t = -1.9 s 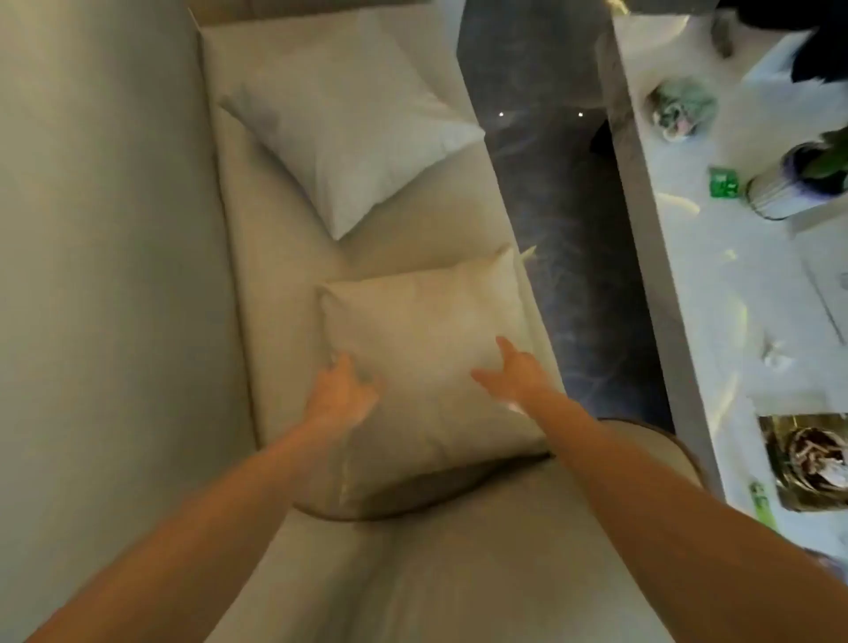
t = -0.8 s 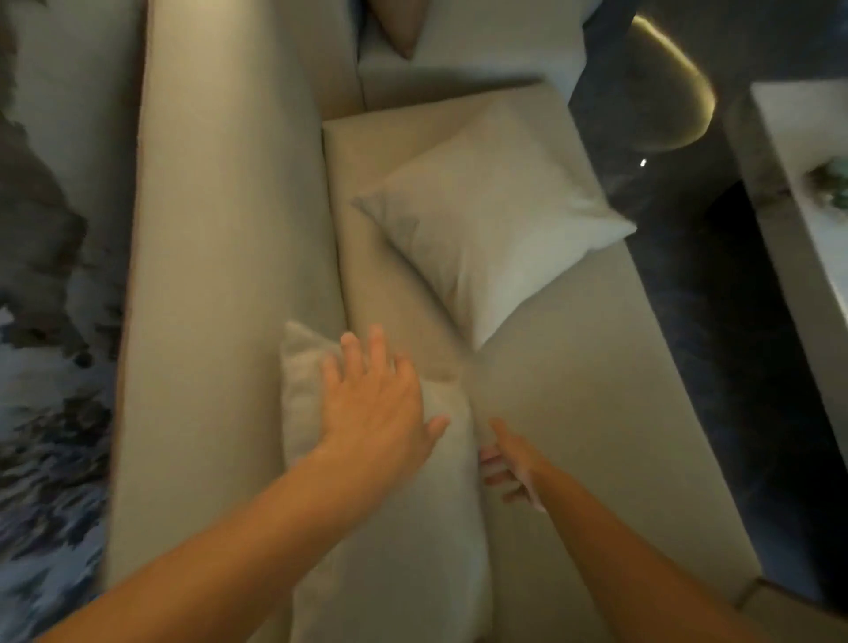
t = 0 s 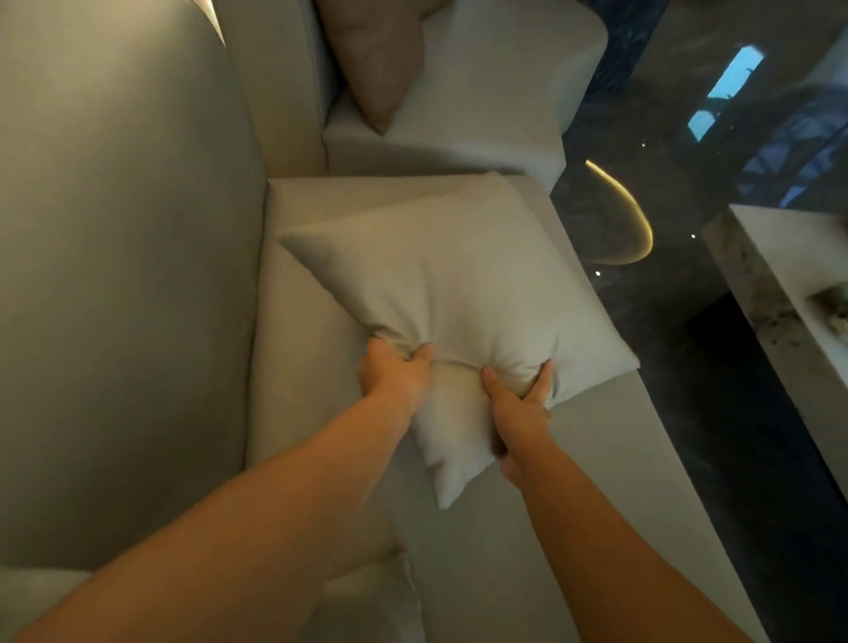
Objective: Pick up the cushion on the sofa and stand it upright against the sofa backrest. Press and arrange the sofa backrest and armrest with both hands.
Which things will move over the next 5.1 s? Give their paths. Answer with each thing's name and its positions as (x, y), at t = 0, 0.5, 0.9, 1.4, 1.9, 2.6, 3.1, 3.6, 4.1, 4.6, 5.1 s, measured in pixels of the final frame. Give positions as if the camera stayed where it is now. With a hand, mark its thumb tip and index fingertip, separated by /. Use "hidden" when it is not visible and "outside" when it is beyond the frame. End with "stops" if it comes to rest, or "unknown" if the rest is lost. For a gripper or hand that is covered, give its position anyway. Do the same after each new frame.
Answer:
beige square cushion: (351, 613) (351, 613) (351, 613) outside outside stops
pale grey square cushion: (464, 312) (200, 199) (129, 199) (124, 282) stops
curved beige sofa: (424, 557) (424, 557) (424, 557) (424, 557) (424, 557) (424, 557) (424, 557) outside outside outside outside
left hand: (432, 343)/(399, 343) (164, 202)/(139, 143) (21, 324)/(105, 288) unknown
right hand: (482, 367)/(547, 360) (212, 263)/(213, 316) (211, 362)/(226, 391) unknown

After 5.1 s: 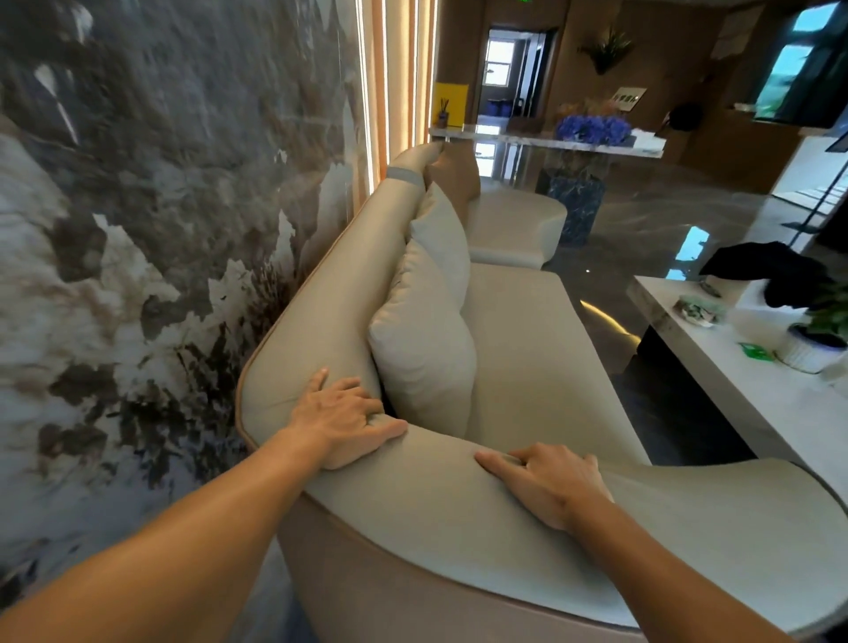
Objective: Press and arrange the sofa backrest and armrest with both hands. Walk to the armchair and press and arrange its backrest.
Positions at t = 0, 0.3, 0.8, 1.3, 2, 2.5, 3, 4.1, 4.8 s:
curved beige sofa: (497, 391) (499, 407) (497, 415) (487, 395) (476, 370) (473, 355) (466, 368) stops
left hand: (404, 420)/(385, 414) (417, 457)/(396, 445) (414, 443)/(393, 417) (396, 393)/(387, 381) (378, 347)/(374, 343) (374, 328)/(370, 328) (370, 328)/(370, 330) unknown
right hand: (482, 445)/(494, 477) (509, 483)/(521, 507) (517, 471)/(538, 466) (485, 413)/(505, 420) (450, 366)/(469, 382) (443, 348)/(462, 368) (446, 349)/(465, 368) unknown

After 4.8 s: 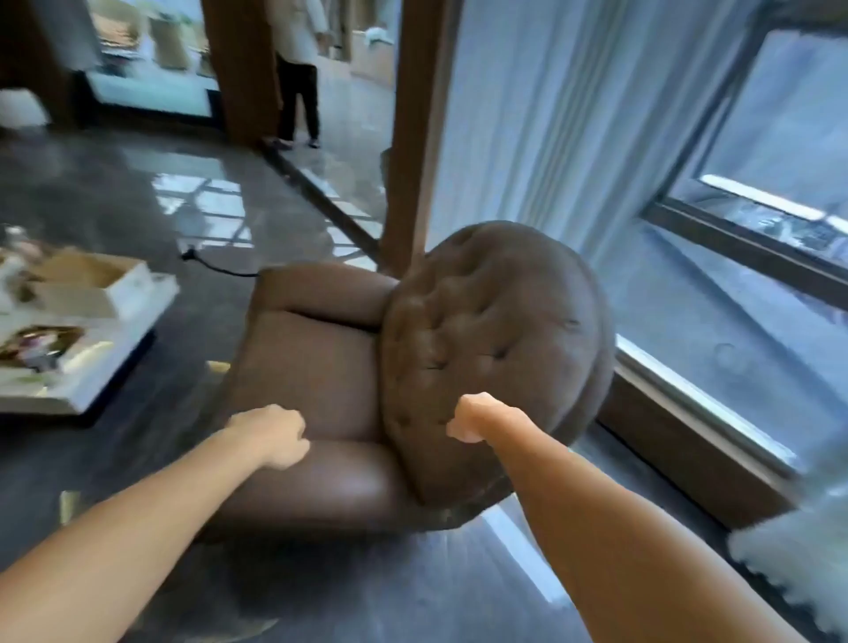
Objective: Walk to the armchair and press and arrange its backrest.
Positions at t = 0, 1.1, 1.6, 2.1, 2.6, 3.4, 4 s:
brown tufted armchair: (404, 378) (404, 378) (541, 297) (545, 338) (505, 363) (404, 399) (342, 414)
left hand: (308, 440)/(293, 447) (575, 284)/(514, 281) (594, 333)/(551, 299) (593, 381)/(556, 338) (536, 436)/(476, 393) (287, 499)/(301, 420) (276, 487)/(262, 419)
right hand: (451, 427)/(461, 426) (566, 290)/(525, 267) (591, 302)/(540, 280) (590, 341)/(547, 315) (525, 396)/(495, 357) (359, 437)/(348, 398) (295, 466)/(307, 415)

